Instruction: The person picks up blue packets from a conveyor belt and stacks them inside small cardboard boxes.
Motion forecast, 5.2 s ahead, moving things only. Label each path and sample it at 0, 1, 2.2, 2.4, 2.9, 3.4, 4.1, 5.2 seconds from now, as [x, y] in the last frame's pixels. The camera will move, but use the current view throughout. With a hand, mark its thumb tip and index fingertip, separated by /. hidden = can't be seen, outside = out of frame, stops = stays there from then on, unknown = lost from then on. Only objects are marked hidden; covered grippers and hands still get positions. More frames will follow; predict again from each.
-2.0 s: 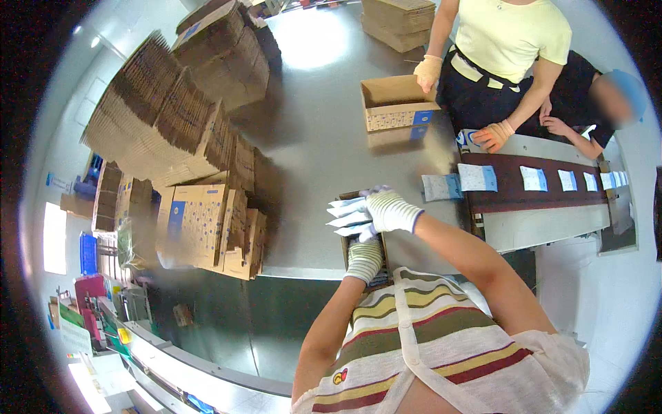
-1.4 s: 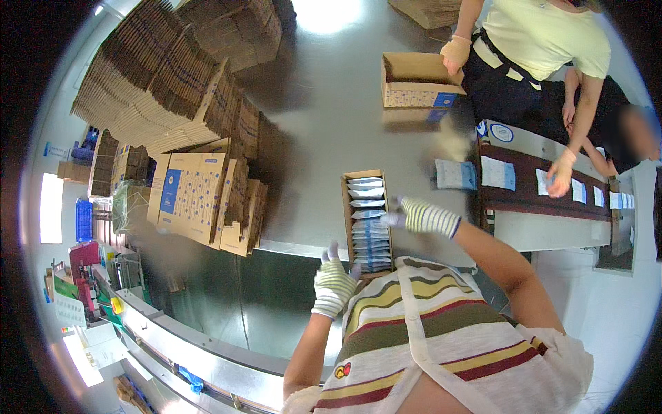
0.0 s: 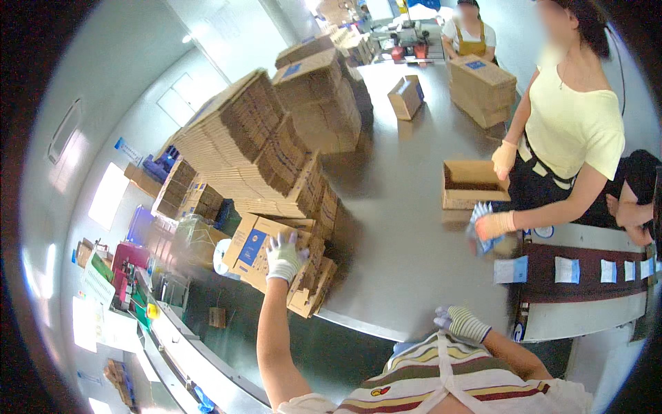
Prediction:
small cardboard box with blue label: [259, 252] [285, 255] [409, 308] [410, 307] [418, 295] [416, 289] [417, 299] [427, 305]
left hand: [304, 253]/[293, 232] [287, 295]/[282, 276] [382, 325]/[372, 312] [381, 318]/[369, 304] [396, 313]/[380, 302] [424, 293]/[412, 293] [429, 321]/[423, 305] [385, 329]/[390, 315]
right hand: [437, 323]/[440, 314] [436, 325]/[436, 319] [447, 307]/[454, 280] [447, 309]/[458, 292] [441, 309]/[452, 305] [436, 306]/[439, 296] [455, 301]/[457, 292] [431, 313]/[429, 308]

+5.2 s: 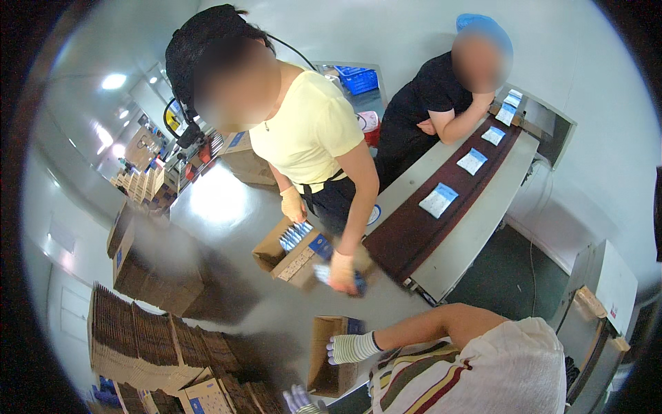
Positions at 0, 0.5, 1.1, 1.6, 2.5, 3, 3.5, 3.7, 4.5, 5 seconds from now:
small cardboard box with blue label: [334, 355] [310, 351] [305, 359] [305, 359] [308, 360] [308, 360] [306, 358] [306, 359] [309, 359] [310, 353]
bunch of blue and white packets: hidden hidden [362, 283] [362, 283] [362, 283] [364, 281] [371, 318] [374, 330] [329, 373] [332, 368]
left hand: [316, 399]/[308, 388] [347, 383]/[342, 383] [354, 374]/[346, 372] [353, 373]/[347, 373] [349, 370]/[343, 373] [350, 371]/[344, 374] [349, 368]/[343, 369] [351, 367]/[343, 369] [358, 375]/[358, 374] [318, 352]/[316, 350]
right hand: [339, 359]/[334, 357] [336, 377]/[335, 376] [344, 383]/[330, 380] [345, 384]/[329, 379] [406, 221]/[399, 214] [376, 262]/[370, 262] [379, 315]/[368, 307] [382, 331]/[375, 325] [342, 368]/[334, 357] [340, 374]/[322, 363]

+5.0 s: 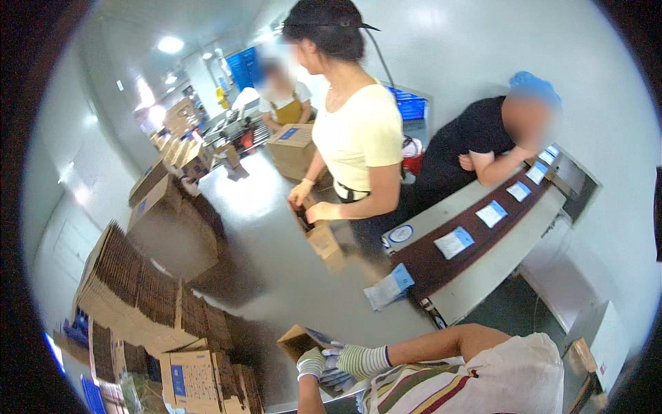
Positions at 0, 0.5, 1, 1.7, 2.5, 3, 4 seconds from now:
small cardboard box with blue label: [312, 354] [339, 346] [413, 324] [477, 272] [519, 234] [477, 294] [509, 273]
bunch of blue and white packets: [336, 373] hidden hidden hidden hidden [485, 333] [502, 330]
bunch of blue and white packets: [388, 289] [388, 289] [388, 289] [452, 315] [409, 339] [426, 360] [439, 373]
left hand: [322, 354]/[319, 353] [362, 370]/[359, 361] [414, 353]/[405, 353] [477, 314]/[461, 316] [510, 291]/[502, 295] [455, 306]/[441, 301] [481, 313]/[473, 313]
right hand: [347, 379]/[330, 364] [361, 377]/[342, 353] [438, 308]/[426, 288] [494, 287]/[479, 280] [478, 287]/[464, 282] [516, 265]/[499, 249] [506, 196]/[500, 191]

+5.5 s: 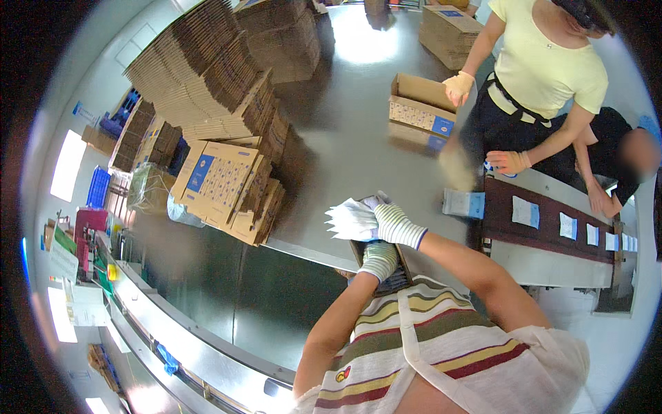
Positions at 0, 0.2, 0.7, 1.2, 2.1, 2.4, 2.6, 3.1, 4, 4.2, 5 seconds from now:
small cardboard box with blue label: [379, 252] [379, 245] [364, 245] [362, 195] [356, 12] stops
small cardboard box with blue label: [215, 181] [215, 181] [215, 181] [215, 181] [215, 185] [250, 187] [351, 223] [363, 224] [374, 215] [376, 213] [397, 187]
bunch of blue and white packets: hidden hidden [372, 273] [359, 219] hidden hidden hidden hidden hidden hidden hidden
bunch of blue and white packets: hidden hidden [368, 251] [361, 200] hidden hidden hidden hidden hidden hidden hidden
bunch of blue and white packets: [353, 219] [358, 221] [362, 227] [359, 176] hidden hidden hidden hidden hidden hidden hidden
left hand: [392, 249]/[389, 238] [396, 245]/[392, 231] [364, 278]/[352, 268] [335, 242]/[330, 230] [255, 179]/[253, 166] [229, 234]/[215, 216] [279, 245]/[273, 229] [331, 243]/[317, 225] [363, 216]/[355, 234] [367, 217]/[358, 214] [395, 231]/[381, 213]
right hand: [366, 226]/[365, 206] [370, 232]/[365, 203] [389, 285]/[385, 273] [362, 235]/[363, 230] [396, 247]/[397, 228] [398, 193]/[402, 168] [426, 155]/[412, 148] [406, 205]/[412, 180] [396, 216]/[396, 208] [394, 218]/[391, 201] [417, 205]/[428, 178]

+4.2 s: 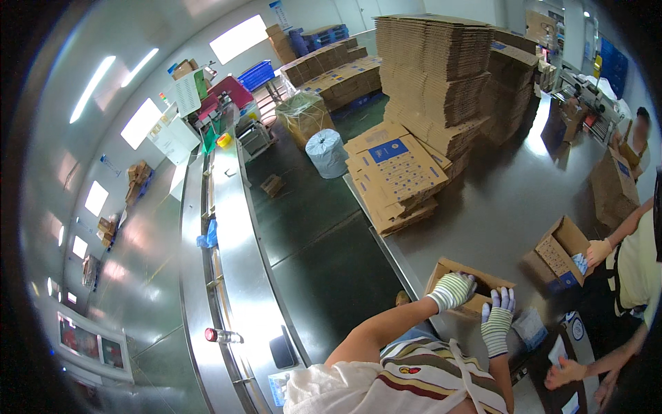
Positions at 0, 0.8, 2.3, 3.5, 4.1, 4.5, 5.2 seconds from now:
small cardboard box with blue label: [471, 291] [502, 289] [473, 282] [475, 282] [478, 282] [476, 274] [470, 273]
left hand: [474, 289]/[469, 281] [485, 314]/[485, 294] [440, 325]/[440, 321] [439, 319]/[436, 317] [436, 318]/[441, 316] [443, 316]/[450, 306] [448, 316]/[453, 304]
right hand: [488, 305]/[497, 292] [513, 309]/[533, 296] [439, 310]/[448, 301] [443, 311]/[450, 301] [443, 308]/[450, 301] [439, 307]/[447, 294] [437, 310]/[444, 295]

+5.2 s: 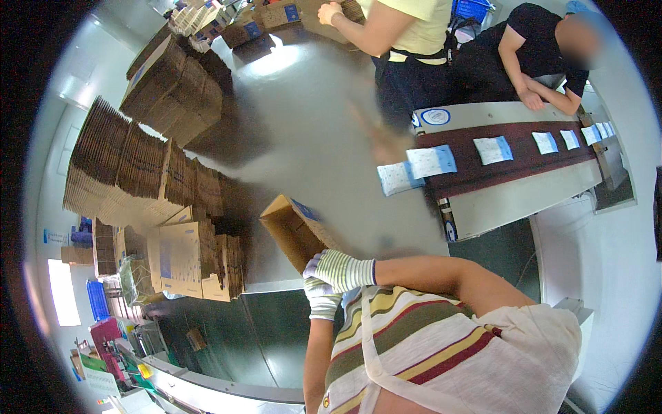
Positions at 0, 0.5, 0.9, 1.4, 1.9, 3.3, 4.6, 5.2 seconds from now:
small cardboard box with blue label: [300, 236] [303, 241] [302, 237] [302, 234] [302, 235] [306, 240] [313, 242] [315, 240]
bunch of blue and white packets: [399, 178] [399, 178] [399, 178] [394, 183] [341, 226] hidden hidden hidden
bunch of blue and white packets: hidden hidden hidden hidden hidden [395, 178] [393, 192] [301, 233]
left hand: [340, 271]/[329, 262] [341, 274]/[332, 274] [343, 271]/[334, 271] [343, 269]/[334, 268] [343, 272]/[337, 254] [347, 258]/[343, 257] [346, 266]/[340, 261] [348, 252]/[340, 239]
right hand: [324, 287]/[309, 276] [405, 174]/[407, 171] [477, 161]/[470, 145] [399, 194]/[390, 174] [356, 233]/[347, 218] [348, 276]/[327, 237] [392, 193]/[392, 182] [312, 245]/[304, 230]

